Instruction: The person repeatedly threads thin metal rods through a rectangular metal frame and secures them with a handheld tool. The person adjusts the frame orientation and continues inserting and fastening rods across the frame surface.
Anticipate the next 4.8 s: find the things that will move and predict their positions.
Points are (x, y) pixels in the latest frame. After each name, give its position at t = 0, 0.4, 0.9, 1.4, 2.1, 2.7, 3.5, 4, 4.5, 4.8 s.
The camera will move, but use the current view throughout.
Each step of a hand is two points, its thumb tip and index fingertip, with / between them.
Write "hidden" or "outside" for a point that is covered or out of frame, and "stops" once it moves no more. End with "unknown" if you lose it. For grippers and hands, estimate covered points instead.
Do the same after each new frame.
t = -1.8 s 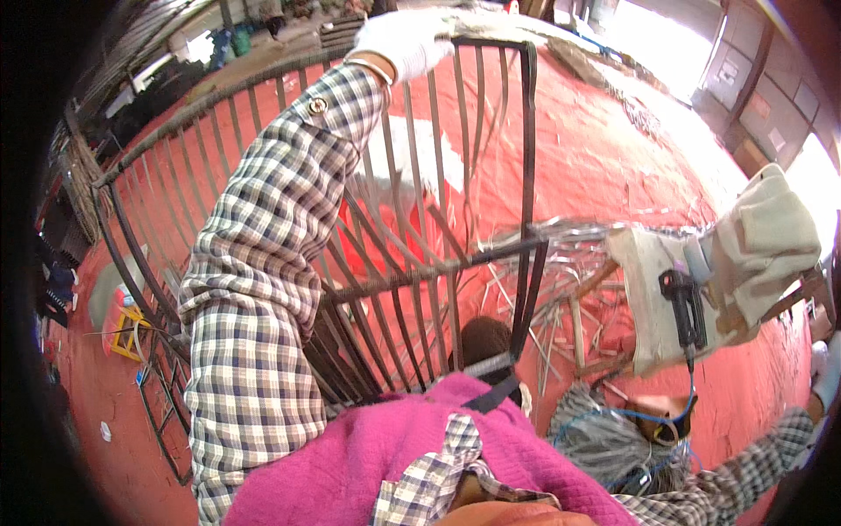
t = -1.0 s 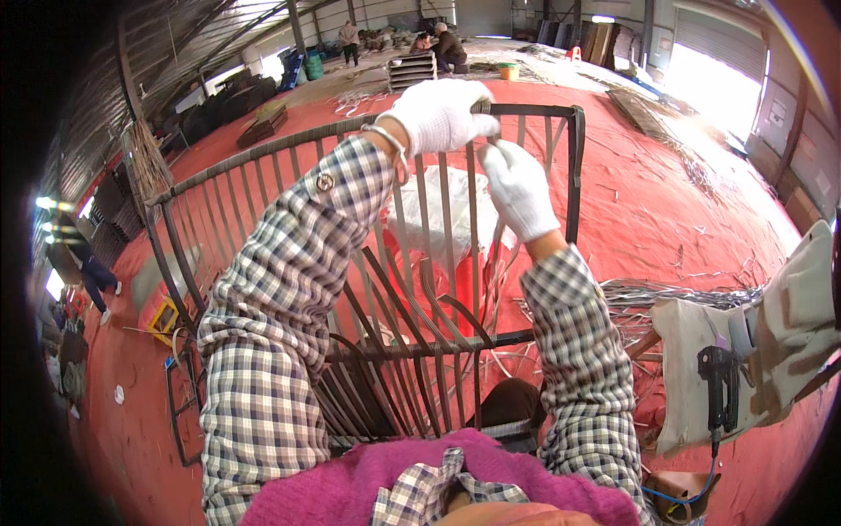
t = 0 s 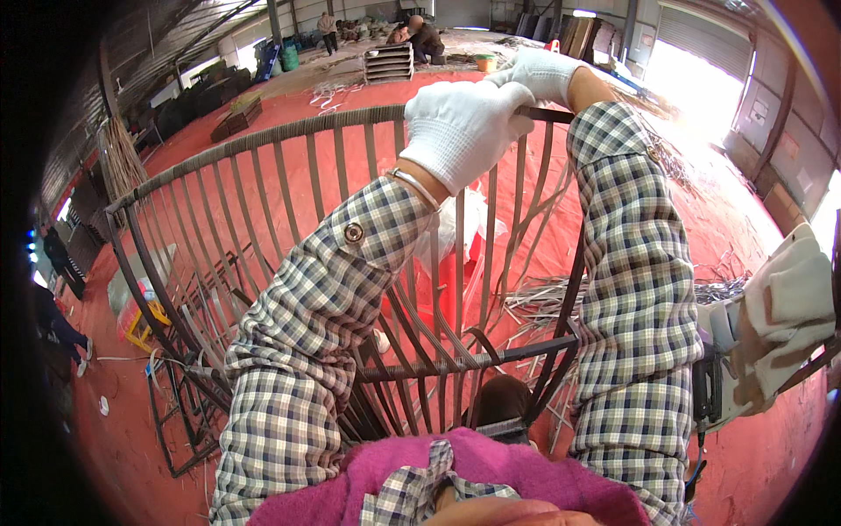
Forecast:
black metal frame with woven strips: (388, 348) (370, 343) (375, 341) (371, 336) (365, 352) (367, 315) (388, 365) (389, 386) (381, 350) (366, 318)
thin grey weaving strip: (515, 210) (512, 216) (507, 185) (495, 177) (478, 280) (486, 377) (487, 421) stops
left hand: (528, 127)/(522, 100) (486, 109)/(474, 97) (499, 121)/(487, 111) (482, 124)/(470, 115) (440, 141)/(435, 139) (519, 224)/(533, 225) (487, 457)/(487, 454) (490, 491)/(501, 470) (494, 490)/(504, 483) (503, 484)/(500, 481)
right hand: (493, 95)/(485, 91) (760, 223)/(756, 220) (500, 353)/(491, 349) (479, 190)/(492, 171) (479, 293)/(469, 295) (494, 444)/(484, 448) (490, 484)/(481, 479) (500, 487)/(493, 497) (503, 502)/(500, 516) (529, 472)/(518, 471)

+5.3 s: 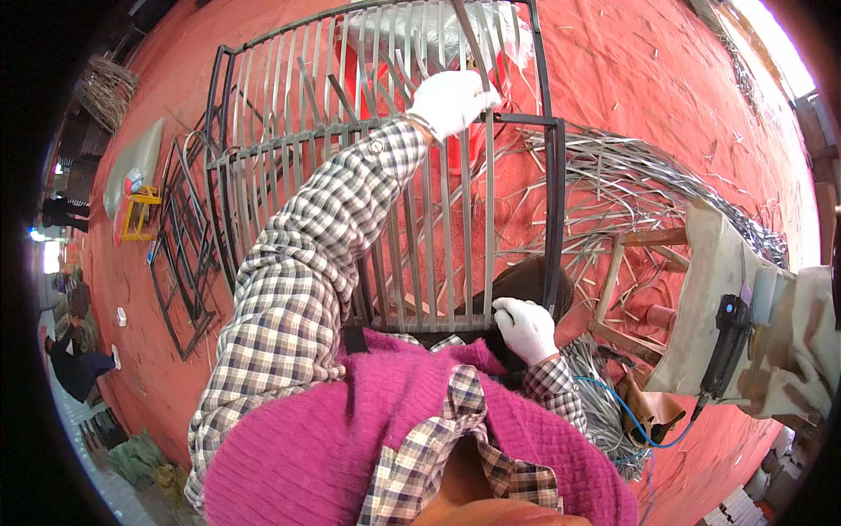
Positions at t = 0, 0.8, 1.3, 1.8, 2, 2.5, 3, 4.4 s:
black metal frame with woven strips: (374, 131) (372, 145) (375, 148) (384, 146) stops
thin grey weaving strip: (489, 210) (493, 193) (493, 185) (499, 196) (497, 195) (499, 194) (499, 199) (504, 200)
left hand: (489, 98)/(484, 101) (498, 118)/(485, 125) (490, 119)/(480, 123) (487, 97)/(481, 86) (497, 140)/(492, 131) (485, 158)/(491, 137) (492, 146)/(491, 138) (482, 156)/(489, 143)
right hand: (501, 314)/(499, 307) (501, 305)/(500, 294) (503, 145)/(501, 124) (493, 142)/(487, 144) (493, 150)/(489, 155) (489, 175)/(484, 173) (499, 172)/(482, 168) (488, 181)/(483, 184)

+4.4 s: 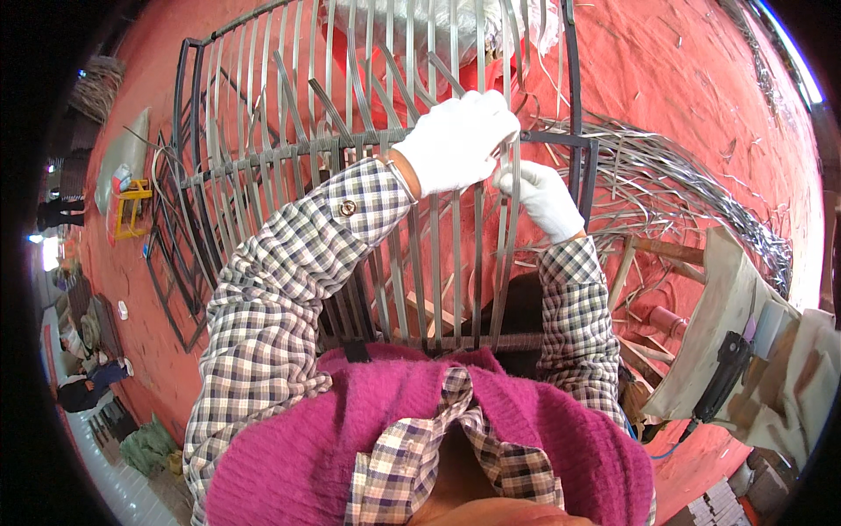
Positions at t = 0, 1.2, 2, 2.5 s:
black metal frame with woven strips: (374, 141) (359, 132) (347, 140) (345, 143)
thin grey weaving strip: (514, 204) (494, 189) (499, 199) (509, 205)
black pneumatic staple gun: (724, 373) (732, 369) (739, 363) (547, 163)
left hand: (491, 151)/(501, 136) (487, 99)/(473, 102) (497, 101)/(480, 108) (506, 110)/(495, 115)
right hand: (496, 179)/(489, 179) (725, 381)/(739, 382) (726, 368)/(730, 361) (578, 215)/(587, 198)

